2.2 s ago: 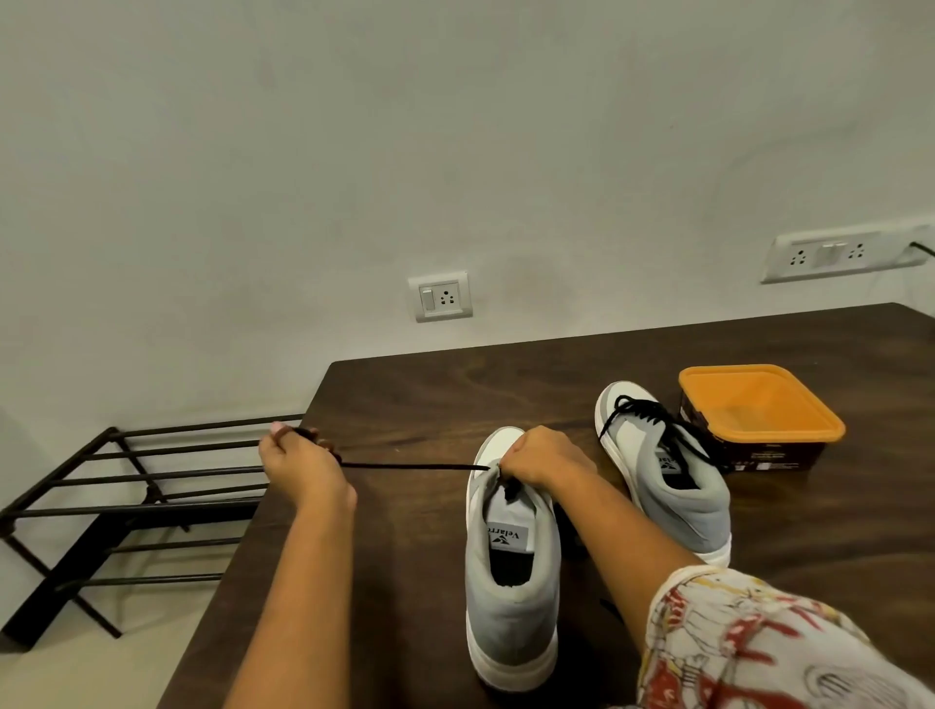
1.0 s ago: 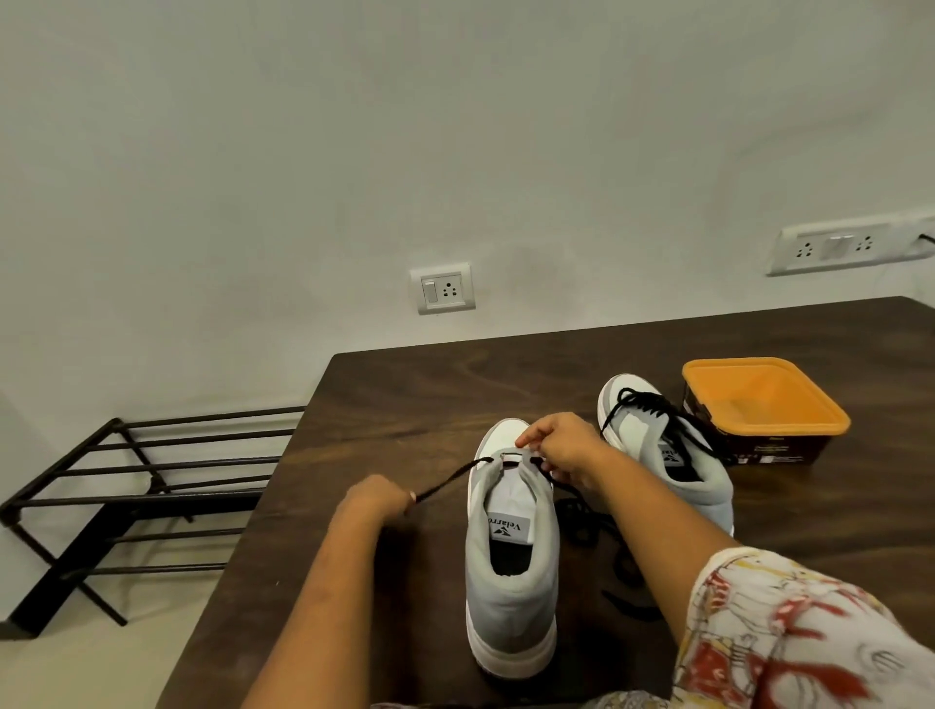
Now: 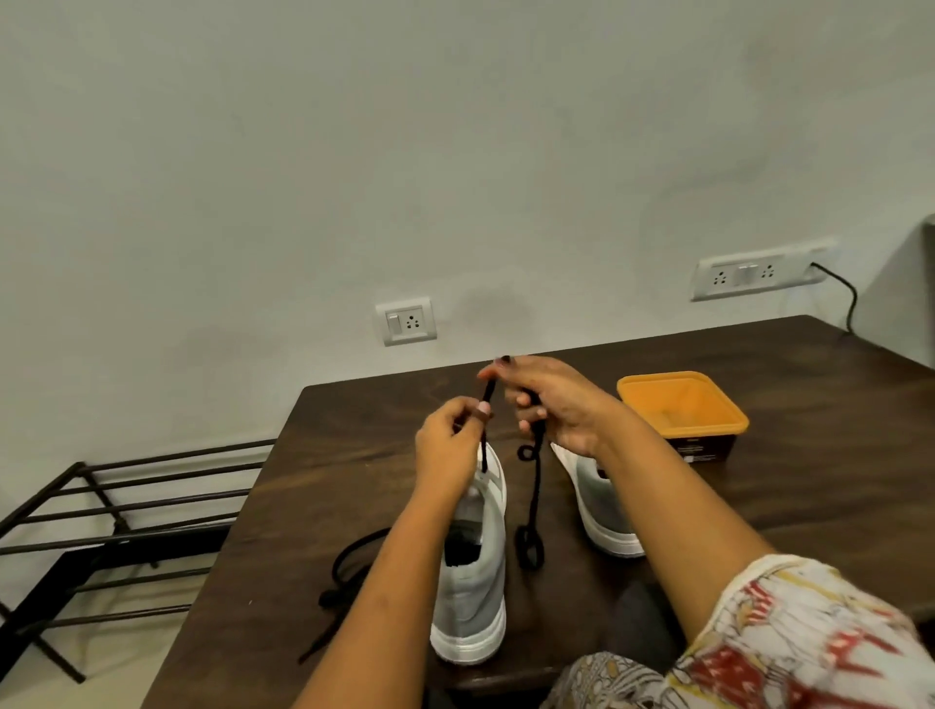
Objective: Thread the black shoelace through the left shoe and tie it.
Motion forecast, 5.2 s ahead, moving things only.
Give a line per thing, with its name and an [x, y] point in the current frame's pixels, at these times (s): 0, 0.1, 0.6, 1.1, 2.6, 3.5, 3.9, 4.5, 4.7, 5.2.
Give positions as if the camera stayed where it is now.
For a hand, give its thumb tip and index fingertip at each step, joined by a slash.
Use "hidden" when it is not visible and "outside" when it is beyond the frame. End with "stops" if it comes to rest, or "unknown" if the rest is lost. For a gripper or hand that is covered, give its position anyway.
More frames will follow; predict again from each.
black shoelace: [535, 453] [558, 465] [532, 506] [526, 484] [575, 481] [532, 582] [532, 584] [463, 480] [464, 481] [354, 583]
left hand: [482, 406]/[493, 413] [468, 399]/[483, 409] [492, 448]/[505, 484] [576, 632]/[584, 612] [599, 590]/[613, 610] [467, 502]/[465, 489] [454, 489]/[461, 490] [451, 498]/[462, 496] [456, 489]/[467, 497] [462, 494]/[465, 494]
right hand: [490, 368]/[480, 383] [498, 404]/[498, 408] [555, 483]/[554, 498] [543, 376]/[522, 444] [535, 412]/[528, 382] [506, 461]/[502, 462] [489, 475]/[488, 481] [464, 484]/[477, 474] [465, 488]/[475, 479] [456, 489]/[451, 477]

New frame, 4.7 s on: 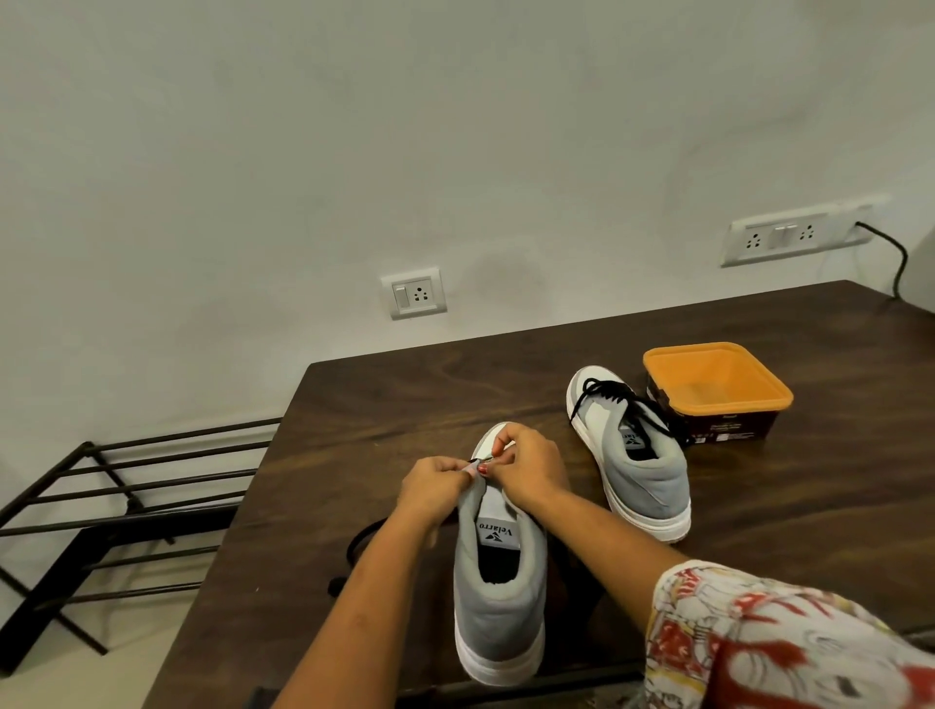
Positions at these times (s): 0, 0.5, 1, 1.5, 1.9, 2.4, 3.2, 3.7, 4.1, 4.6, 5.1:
grey and white sneaker: [498, 558] [506, 559] [518, 549] stops
black shoelace: [481, 462] [365, 571] [459, 465] [371, 500] [467, 463] [404, 452] [378, 533] [421, 498] [467, 467] [467, 463] [424, 507]
left hand: [473, 470]/[484, 480] [479, 476]/[482, 476] [443, 477]/[458, 476] [211, 529]/[208, 531] [463, 468]/[469, 474] [329, 432]/[335, 429] [454, 455]/[470, 473] [390, 442]/[399, 456] [470, 471]/[468, 494] [466, 461]/[459, 443] [444, 448]/[460, 457]
right hand: [481, 469]/[493, 461] [473, 471]/[466, 458] [485, 471]/[477, 473] [476, 468]/[480, 474] [479, 465]/[480, 465] [478, 464]/[479, 468] [477, 461]/[480, 463] [472, 471]/[475, 472] [516, 460]/[504, 446] [525, 448]/[504, 447] [519, 484]/[509, 450]

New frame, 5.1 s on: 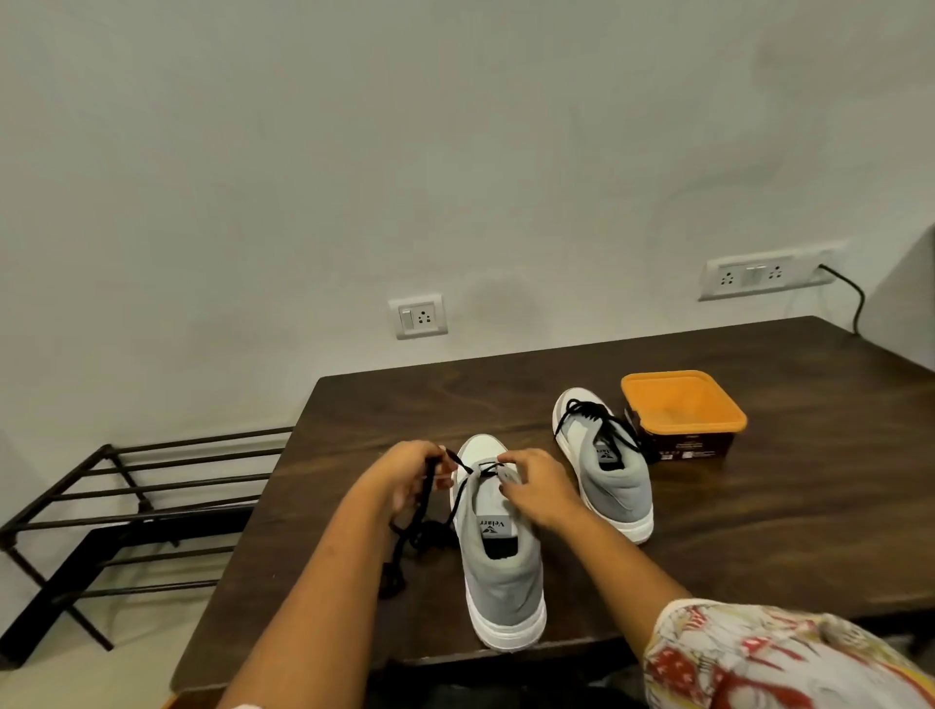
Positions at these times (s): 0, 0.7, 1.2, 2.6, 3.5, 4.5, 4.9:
black shoelace: [422, 504] [426, 467] [452, 511] [401, 521] [514, 455] [519, 469] [483, 465]
left hand: [441, 455]/[454, 463] [348, 482]/[368, 468] [486, 413]/[490, 440] [488, 458]/[491, 466] [489, 458]/[486, 450] [475, 462]/[473, 445] [469, 466]/[470, 449]
right hand: [504, 488]/[496, 459] [525, 383]/[516, 393] [480, 438]/[476, 437] [523, 485]/[509, 482] [557, 425]/[550, 414] [516, 426]/[514, 436] [488, 452]/[508, 470]

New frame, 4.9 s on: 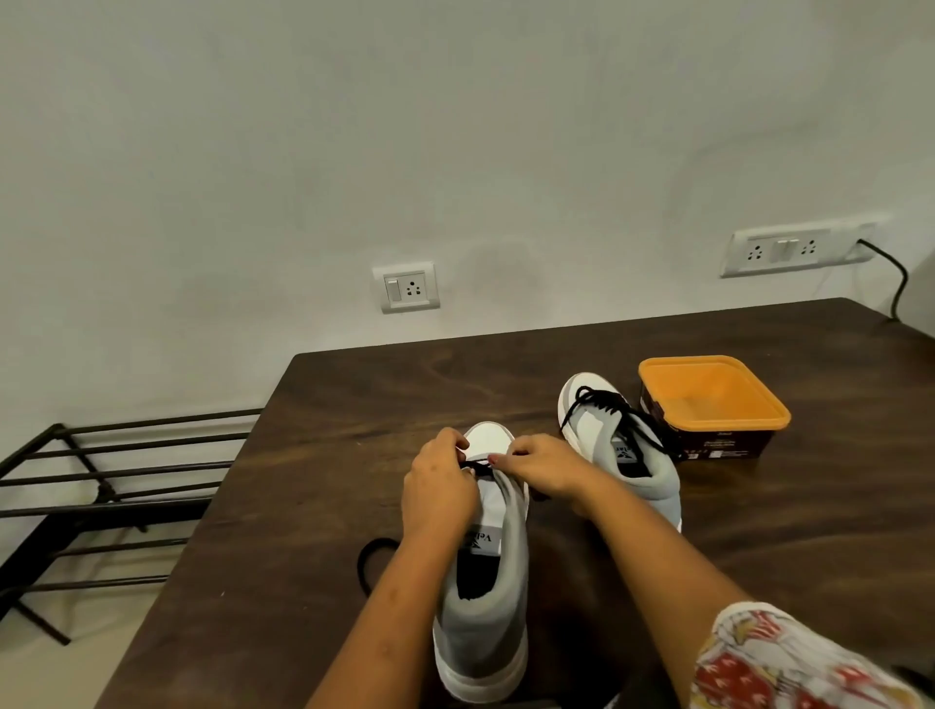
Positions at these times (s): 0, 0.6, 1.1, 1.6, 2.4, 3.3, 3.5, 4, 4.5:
black shoelace: [479, 466] [504, 465] [539, 400] [552, 420] [565, 488] [515, 472] [524, 477] [529, 505] [528, 501]
left hand: [462, 466]/[464, 445] [460, 467]/[458, 453] [458, 469]/[455, 447] [449, 469]/[457, 451] [470, 494]/[486, 501] [495, 445]/[499, 422] [505, 440]/[518, 434] [472, 447]/[468, 410] [476, 459]/[453, 447]
right hand: [486, 450]/[510, 474] [505, 453]/[533, 474] [573, 363]/[560, 372] [584, 362]/[564, 388] [563, 405]/[529, 400] [528, 419]/[505, 426] [514, 419]/[494, 414] [462, 435]/[456, 433] [502, 432]/[499, 443]

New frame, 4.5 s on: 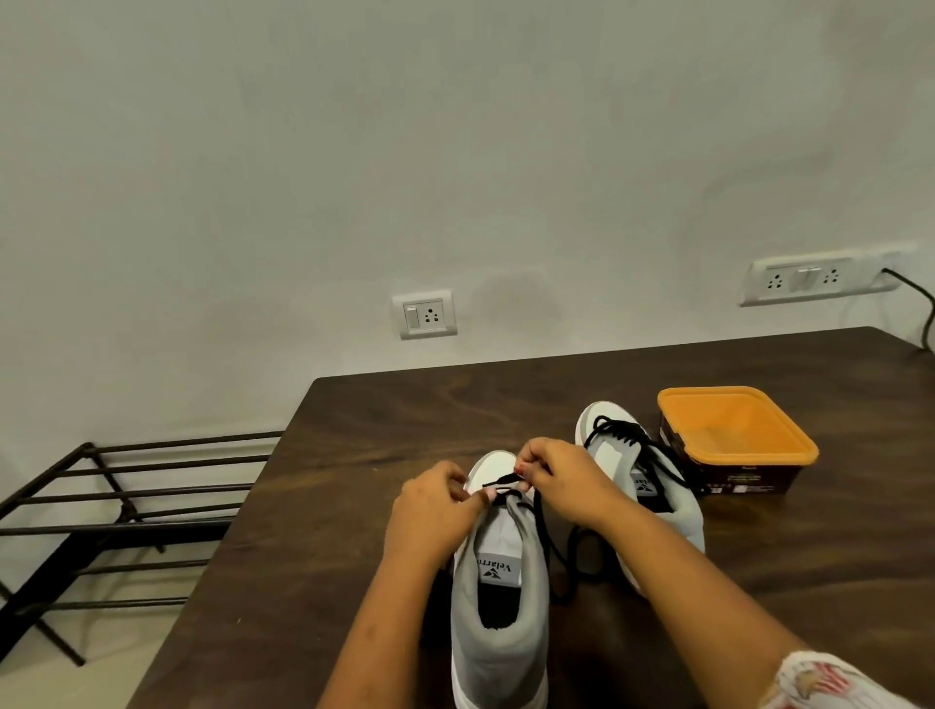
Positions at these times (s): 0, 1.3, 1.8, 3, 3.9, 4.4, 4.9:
black shoelace: [546, 534] [433, 595] [493, 502] [483, 498] [435, 601] [436, 603] [467, 499]
left hand: [494, 489]/[470, 477] [466, 519]/[479, 522] [460, 510]/[479, 523] [469, 508]/[479, 512] [465, 498]/[479, 519] [473, 521]/[484, 529] [443, 500]/[451, 498]
right hand: [519, 462]/[516, 473] [487, 489]/[493, 501] [511, 487]/[512, 500] [497, 496]/[506, 518] [485, 504]/[498, 520] [480, 507]/[488, 521] [479, 506]/[470, 506]

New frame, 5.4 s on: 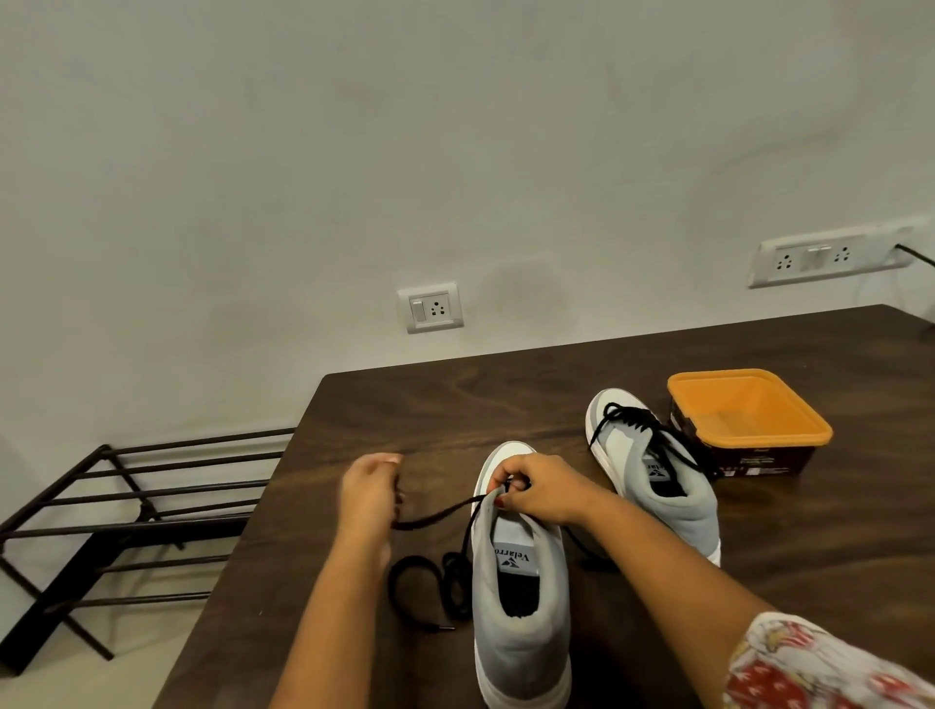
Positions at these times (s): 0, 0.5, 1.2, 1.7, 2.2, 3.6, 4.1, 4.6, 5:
black shoelace: [443, 523] [462, 521] [460, 566] [422, 548] [454, 587] [455, 514] [473, 504] [438, 529] [452, 499]
left hand: [392, 462]/[399, 459] [442, 444]/[451, 461] [481, 481]/[487, 502] [355, 440]/[357, 455] [483, 514]/[487, 498] [479, 464]/[472, 404] [452, 494]/[446, 520] [403, 423]/[400, 381] [396, 411]/[374, 388]
right hand: [496, 498]/[491, 501] [495, 499]/[490, 500] [497, 501]/[492, 500] [516, 497]/[497, 498] [520, 501]/[519, 479] [505, 398]/[494, 410] [550, 398]/[527, 395] [444, 432]/[441, 443] [457, 429]/[474, 461]

